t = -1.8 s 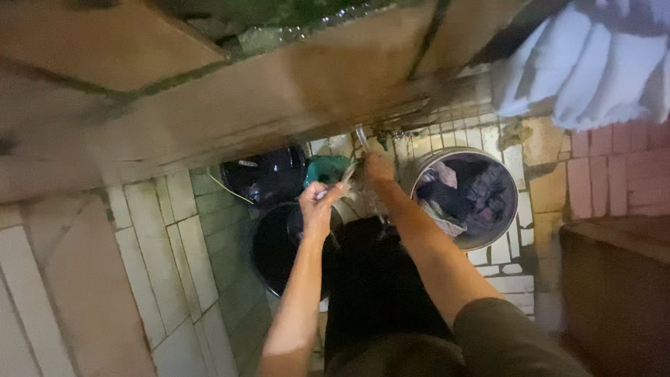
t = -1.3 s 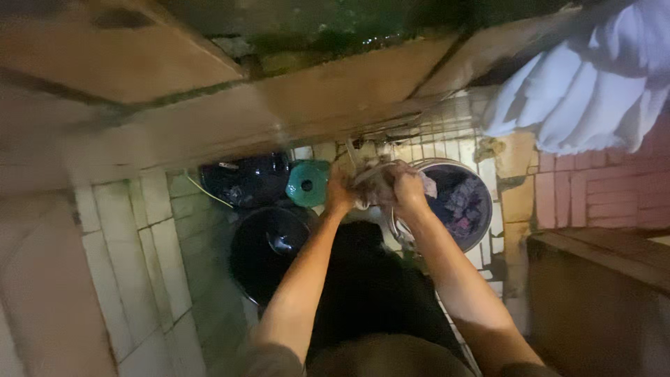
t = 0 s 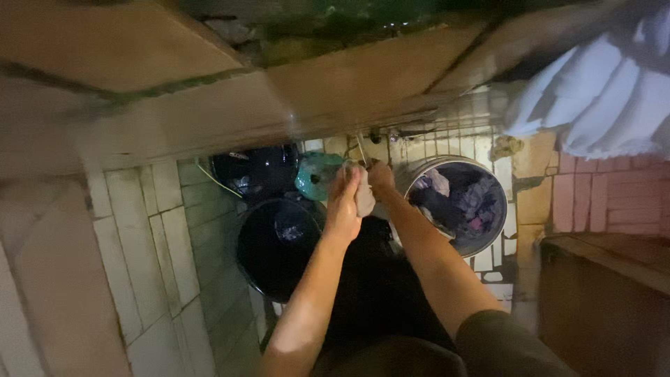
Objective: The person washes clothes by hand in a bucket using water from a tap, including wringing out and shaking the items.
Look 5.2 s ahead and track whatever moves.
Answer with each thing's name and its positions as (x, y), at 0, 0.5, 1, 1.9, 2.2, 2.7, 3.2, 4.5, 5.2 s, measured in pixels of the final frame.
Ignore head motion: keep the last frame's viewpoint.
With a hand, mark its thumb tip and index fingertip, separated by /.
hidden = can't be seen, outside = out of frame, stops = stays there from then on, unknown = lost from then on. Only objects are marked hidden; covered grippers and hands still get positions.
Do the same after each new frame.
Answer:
small light grey cloth: (362, 188) (344, 168) (372, 166) (343, 181) (374, 185) (385, 177) (387, 206) hidden hidden
left hand: (354, 170)/(359, 178) (297, 181)/(294, 174) (346, 173)/(349, 161) (301, 173)/(317, 171) (371, 157)/(387, 167) (369, 166)/(370, 170) (368, 203)/(402, 187) unknown
right hand: (369, 178)/(372, 167) (408, 147)/(405, 144) (392, 168)/(388, 161) (379, 180)/(378, 174) (369, 208)/(369, 193) (400, 179)/(407, 172) (411, 160)/(389, 174) (449, 190)/(438, 185) (480, 209)/(471, 210)

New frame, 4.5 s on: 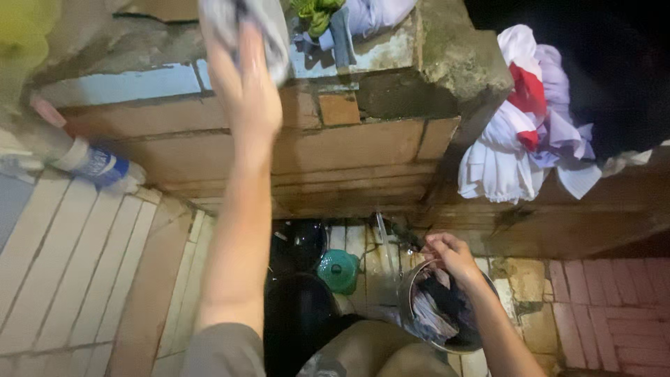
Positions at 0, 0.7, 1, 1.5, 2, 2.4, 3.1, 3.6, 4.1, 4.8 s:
purple-grey patterned garment: (476, 285) (476, 285) (476, 285) (476, 285) (476, 285) (481, 287) (423, 267) (381, 276) (375, 243) (394, 249)
left hand: (247, 32)/(247, 13) (382, 218)/(379, 207) (393, 272)/(392, 266) (383, 274)/(383, 268) (388, 287)/(390, 290) (402, 266)/(405, 268) (406, 282)/(406, 273) (363, 266)/(374, 255) (351, 250)/(365, 232) (388, 240)/(393, 240)
right hand: (433, 240)/(427, 239) (470, 283)/(464, 285) (469, 308)/(464, 307) (434, 303)/(431, 302) (459, 307)/(451, 304) (459, 295)/(459, 294) (409, 290)/(404, 297) (426, 255)/(425, 252) (420, 228)/(414, 211) (406, 246)/(405, 239)

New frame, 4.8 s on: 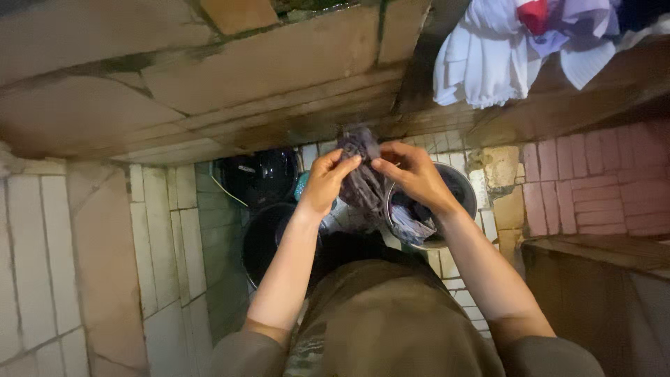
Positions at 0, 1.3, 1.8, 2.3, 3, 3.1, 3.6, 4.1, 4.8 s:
purple-grey patterned garment: (361, 173) (386, 148) (367, 170) (348, 135) (375, 169) (374, 170) (379, 171) (361, 183) (366, 180)
left hand: (355, 159)/(361, 158) (356, 155)/(355, 145) (351, 142)/(356, 140) (316, 127)/(320, 118) (367, 173)/(371, 169) (362, 169)/(365, 164) (339, 158)/(343, 159) (344, 157)/(344, 156) (224, 133)/(224, 135)
right hand: (376, 165)/(374, 155) (424, 138)/(437, 126) (388, 171)/(392, 165) (389, 180)/(389, 178) (383, 156)/(380, 152) (381, 160)/(378, 155) (407, 146)/(408, 142) (373, 178)/(375, 177) (525, 167)/(522, 162)

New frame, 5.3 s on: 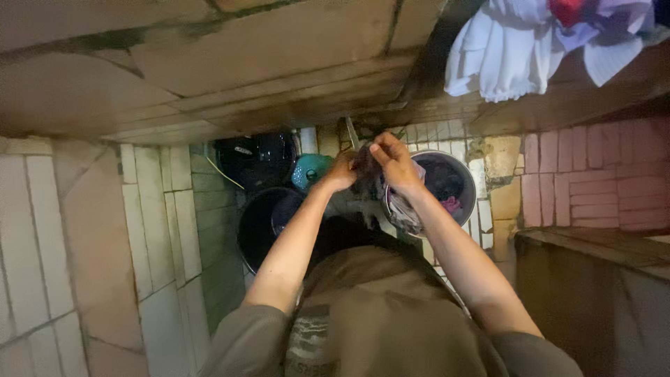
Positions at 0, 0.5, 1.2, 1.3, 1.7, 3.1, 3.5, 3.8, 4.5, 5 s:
purple-grey patterned garment: (367, 168) (358, 164) (353, 173) (356, 170) (359, 165) (334, 149) (386, 148) (362, 153) (351, 155) (359, 163)
left hand: (362, 168)/(362, 151) (337, 143)/(339, 136) (338, 166)/(334, 161) (346, 163)/(338, 152) (363, 153)/(362, 148) (368, 154)/(368, 151) (346, 141)/(345, 136) (323, 137)/(324, 132) (347, 145)/(344, 136) (335, 159)/(338, 145)
right hand: (373, 147)/(376, 153) (368, 166)/(374, 166) (348, 145)/(353, 132) (347, 140)/(348, 142) (365, 133)/(366, 138) (361, 135)/(359, 135) (415, 128)/(413, 124) (410, 139)/(411, 126) (358, 157)/(356, 153) (378, 152)/(379, 160)

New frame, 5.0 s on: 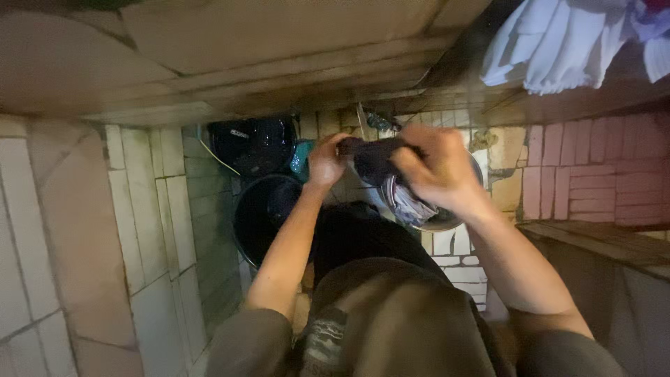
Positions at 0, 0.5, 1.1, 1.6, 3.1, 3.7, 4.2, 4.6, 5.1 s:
purple-grey patterned garment: (375, 159) (390, 147) (374, 160) (393, 137) (381, 141) (367, 142) (349, 155) (375, 168) (369, 167)
left hand: (344, 151)/(348, 137) (326, 129)/(327, 120) (350, 156)/(351, 138) (273, 140)/(276, 124) (369, 143)/(365, 129) (358, 151)/(335, 123) (327, 188)/(328, 185) (374, 144)/(383, 152) (362, 128)/(362, 146)
right hand: (406, 153)/(406, 160) (484, 125)/(486, 105) (402, 153)/(410, 158) (518, 120)/(515, 137) (403, 162)/(387, 112) (371, 154)/(368, 144) (359, 156)/(358, 150) (380, 172)/(379, 163) (387, 199)/(387, 181)

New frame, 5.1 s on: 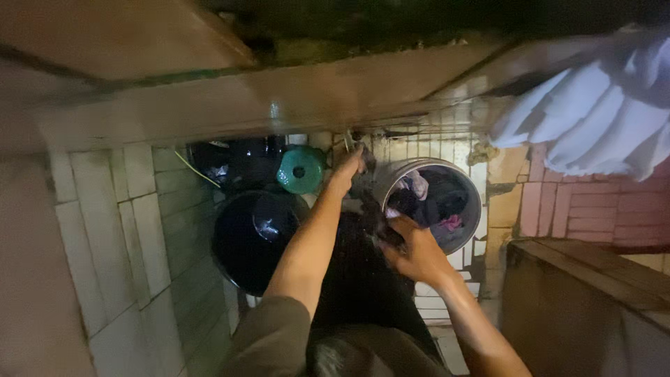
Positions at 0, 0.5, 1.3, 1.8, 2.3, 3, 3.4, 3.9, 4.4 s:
purple-grey patterned garment: (368, 194) (336, 169) (376, 212) (354, 183) (356, 185) (363, 188) (363, 193) (359, 180) (417, 213)
left hand: (362, 142)/(361, 161) (369, 195)/(371, 199) (377, 162)/(383, 174) (375, 177)/(374, 182) (340, 158)/(358, 159) (353, 177)/(374, 186) (338, 195)/(370, 179) (375, 190)/(367, 190) (397, 231)/(382, 195)
right hand: (388, 247)/(388, 225) (357, 175)/(362, 164) (393, 258)/(388, 244) (371, 203)/(360, 168) (361, 217)/(355, 197) (394, 178)/(395, 163) (360, 185)/(358, 173) (352, 152)/(357, 154) (441, 230)/(447, 207)

